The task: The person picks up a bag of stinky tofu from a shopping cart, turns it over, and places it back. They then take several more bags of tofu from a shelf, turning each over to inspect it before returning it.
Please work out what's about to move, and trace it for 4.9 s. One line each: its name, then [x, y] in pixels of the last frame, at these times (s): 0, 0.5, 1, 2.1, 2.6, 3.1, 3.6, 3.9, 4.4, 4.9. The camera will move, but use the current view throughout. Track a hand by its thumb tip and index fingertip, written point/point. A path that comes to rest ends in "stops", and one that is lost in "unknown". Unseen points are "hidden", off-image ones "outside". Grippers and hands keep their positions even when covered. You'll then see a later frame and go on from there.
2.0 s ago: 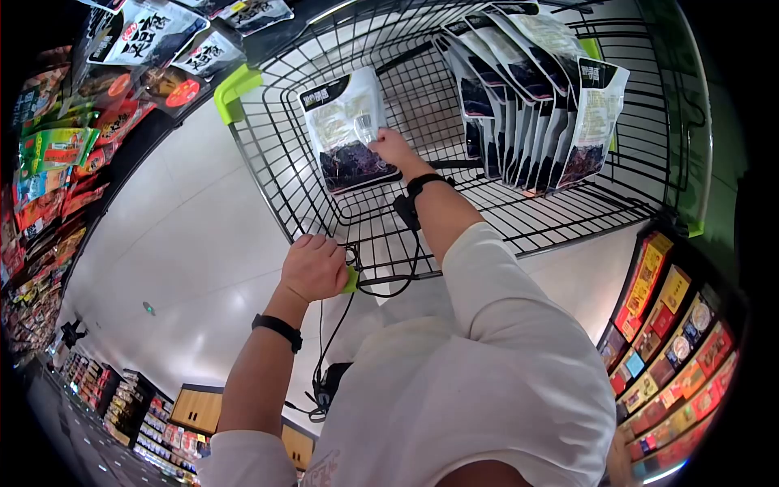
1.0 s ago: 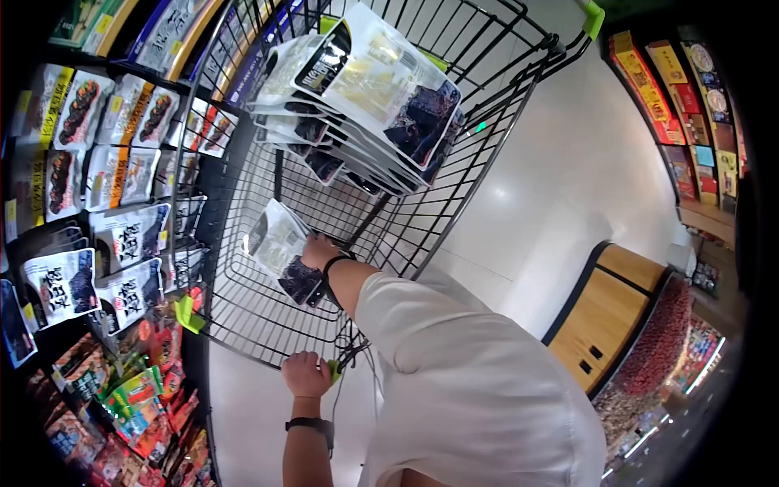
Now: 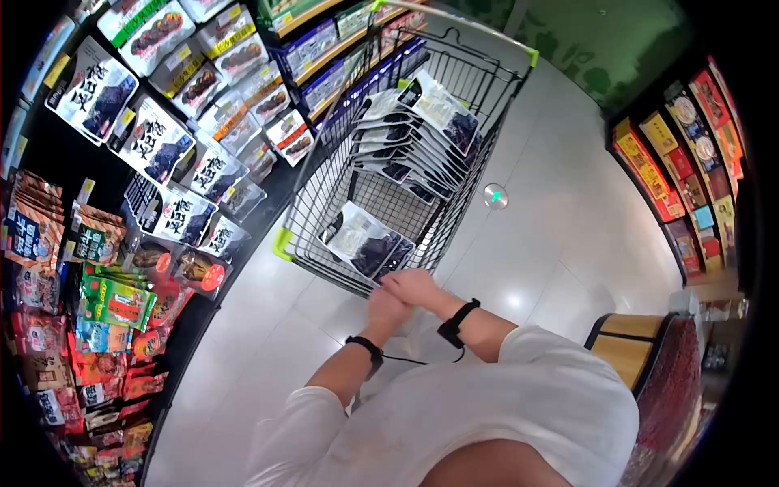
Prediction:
shopping cart with green trim: [402, 177] [447, 167] [475, 174] [486, 218] [497, 233] [488, 218] [477, 194] [484, 198] [487, 175] [487, 175]
white and black stinky tofu bag: hidden hidden hidden hidden hidden hidden [454, 194] [441, 223] [147, 330] [100, 336]
white and black stinky tofu bag: hidden hidden hidden hidden hidden hidden [457, 182] [441, 212] [138, 305] [94, 315]
left hand: [411, 296]/[403, 291] [414, 277]/[411, 270] [496, 284]/[491, 273] [442, 239]/[441, 207] [364, 301]/[347, 264] [343, 272]/[329, 242] [332, 217]/[328, 193] [332, 202]/[302, 176] [153, 342]/[141, 292] [89, 340]/[89, 332]
right hand: [386, 279]/[389, 280] [475, 300]/[478, 299] [502, 321]/[513, 304] [571, 324]/[587, 298] [483, 301]/[487, 296] [479, 223]/[480, 222] [489, 186]/[484, 190] [509, 189]/[501, 180] [100, 223]/[108, 236] [71, 267]/[77, 270]

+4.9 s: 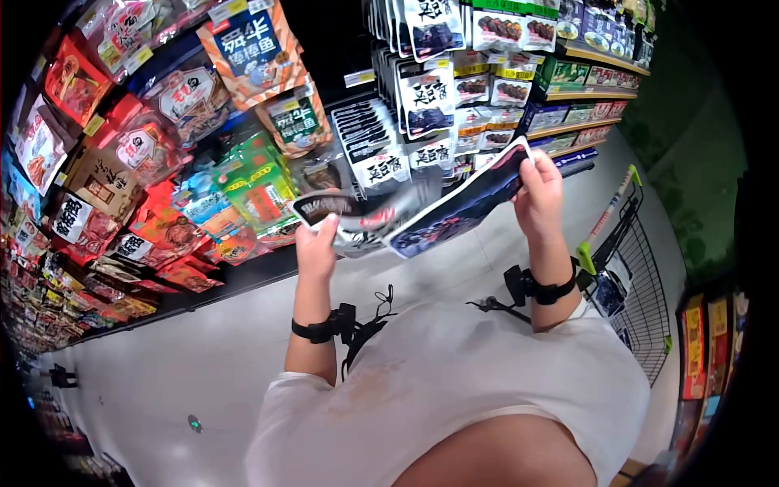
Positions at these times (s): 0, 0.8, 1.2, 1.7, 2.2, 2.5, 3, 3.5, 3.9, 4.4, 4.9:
white and black stinky tofu bag: [359, 219] [405, 279] [396, 201] [382, 155] [386, 98] [382, 107] [333, 191] [275, 198] [272, 281] [307, 293] [347, 235]
white and black stinky tofu bag: [463, 205] [434, 291] [397, 138] [372, 97] [354, 48] [348, 60] [465, 84] [478, 103] [454, 146] [413, 179] [393, 183]
left hand: [331, 211]/[335, 203] [398, 265]/[399, 258] [356, 179]/[361, 166] [348, 126]/[349, 119] [345, 80]/[339, 70] [329, 93]/[325, 81] [282, 183]/[283, 184] [215, 199]/[210, 192] [219, 221]/[234, 233] [300, 206]/[311, 203] [295, 190]/[308, 177]
right hand: [522, 156]/[516, 162] [406, 238]/[406, 240] [461, 194]/[447, 177] [424, 138]/[400, 151] [429, 115]/[408, 114] [416, 107]/[402, 104] [487, 41]/[481, 44] [512, 71]/[510, 73] [496, 86]/[492, 97] [434, 104]/[439, 122] [388, 125]/[363, 125]

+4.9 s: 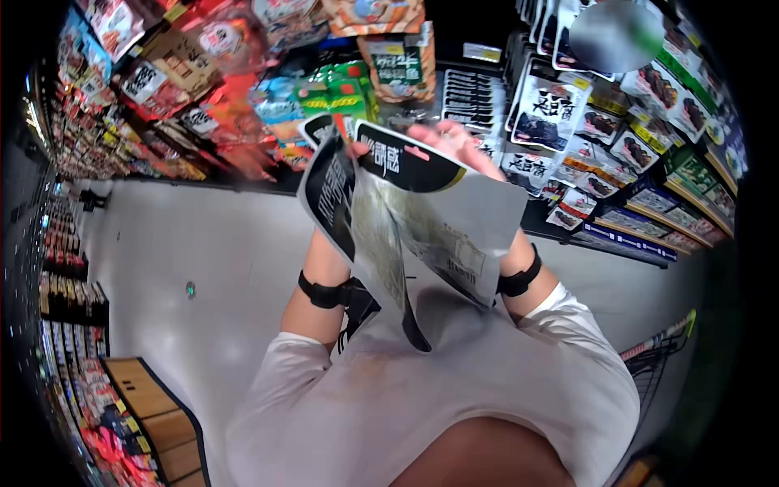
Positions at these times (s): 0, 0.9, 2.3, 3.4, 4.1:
white and black stinky tofu bag: [365, 237] [474, 115] outside outside outside
white and black stinky tofu bag: [438, 213] [488, 150] [518, 6] [514, 5] outside
left hand: [332, 162]/[351, 154] [458, 27]/[468, 43] outside outside outside
right hand: [468, 141]/[440, 123] [528, 139]/[504, 128] [556, 43]/[556, 29] [553, 34]/[550, 25] [522, 6]/[512, 2]

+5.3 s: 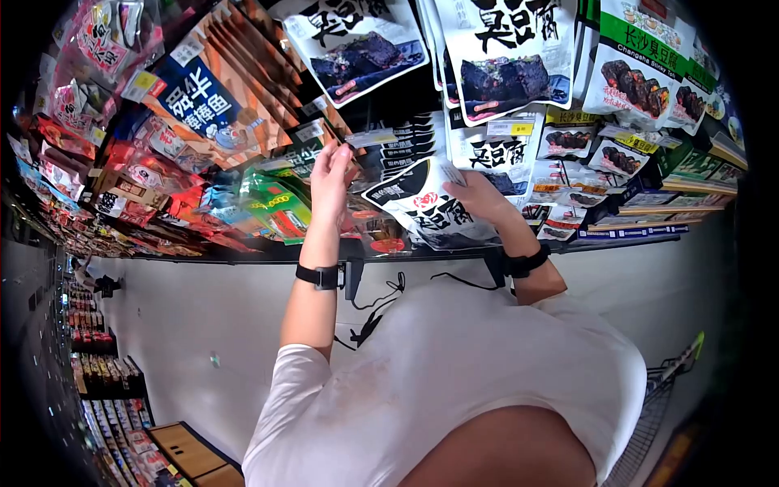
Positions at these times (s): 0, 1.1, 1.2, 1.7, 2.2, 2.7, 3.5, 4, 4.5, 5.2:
shopping cart with green trim: [657, 408] [657, 408] [657, 408] [657, 408] [657, 408] [657, 408] [657, 408] [657, 408] [657, 408] outside
white and black stinky tofu bag: [432, 205] [402, 170] [402, 170] [406, 172] [393, 148] [399, 121] stops
left hand: [344, 145]/[336, 138] [342, 139]/[356, 137] [344, 141]/[357, 138] [343, 147]/[356, 145] [351, 157]/[362, 151] [371, 201]/[382, 192] [189, 485]/[203, 450] outside outside [573, 462]/[581, 459]
right hand: [445, 183]/[447, 180] [417, 141]/[412, 143] [415, 140]/[410, 142] [416, 144]/[411, 144] [403, 114]/[402, 114] [408, 120]/[425, 100] [438, 192]/[449, 176] [495, 296]/[511, 280] [588, 395]/[598, 386] [605, 447]/[606, 447]

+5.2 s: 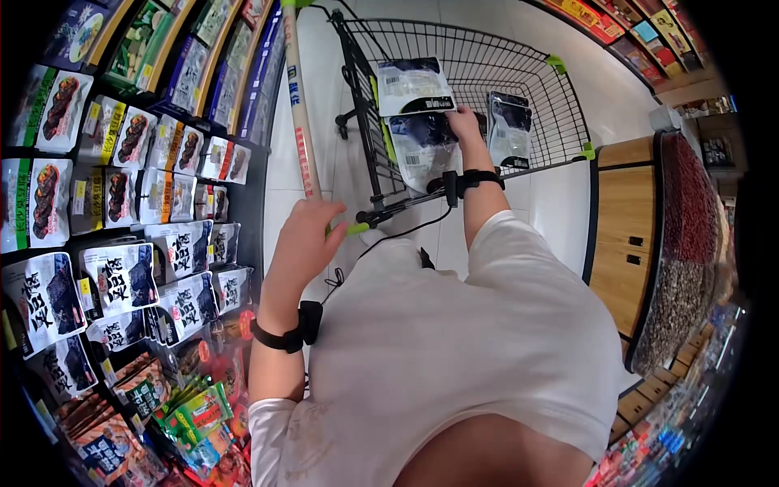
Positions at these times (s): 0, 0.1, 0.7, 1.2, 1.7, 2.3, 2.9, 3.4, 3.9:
shopping cart with green trim: [450, 122] [453, 120] [448, 128] [373, 122] stops
white and black stinky tofu bag: [424, 149] [424, 148] [430, 119] [378, 142] [189, 228] [169, 350] [170, 430] [119, 381] [85, 388]
left hand: [341, 222]/[341, 206] [342, 217]/[342, 202] [338, 215]/[334, 203] [296, 185]/[305, 163] [110, 313]/[124, 304] [122, 439]/[113, 433] [132, 466]/[125, 458] unknown
right hand: [444, 107]/[450, 104] [443, 116]/[449, 111] [463, 106]/[457, 106] [487, 108]/[451, 80] [327, 188]/[296, 166] [193, 253]/[181, 295] [173, 399]/[157, 384] [122, 375]/[114, 362] [83, 379]/[77, 370]

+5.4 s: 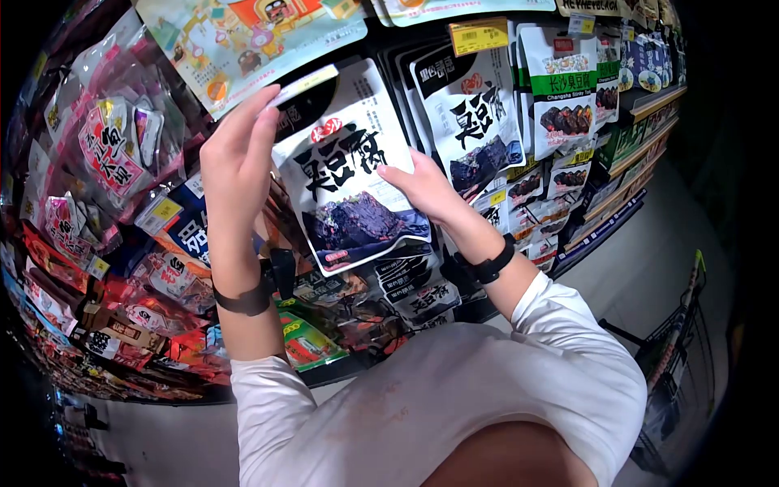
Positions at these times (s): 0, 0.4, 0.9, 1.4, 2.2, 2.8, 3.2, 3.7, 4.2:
white and black stinky tofu bag: [344, 168] [341, 136] [338, 156] stops
white and black stinky tofu bag: hidden hidden hidden [691, 404] [691, 382] [683, 374] [687, 372] hidden hidden
left hand: [273, 111]/[273, 94] [268, 153]/[264, 124] [453, 349]/[454, 327] [558, 420]/[585, 390] [648, 451]/[660, 430] [645, 453]/[653, 433] [630, 450]/[640, 430] [650, 435]/[669, 398] unknown
right hand: [381, 166]/[375, 158] [371, 174]/[390, 144] [452, 327]/[444, 330] [580, 397]/[574, 395] [674, 393]/[679, 388] [672, 387]/[671, 388] [695, 366]/[696, 361] unknown

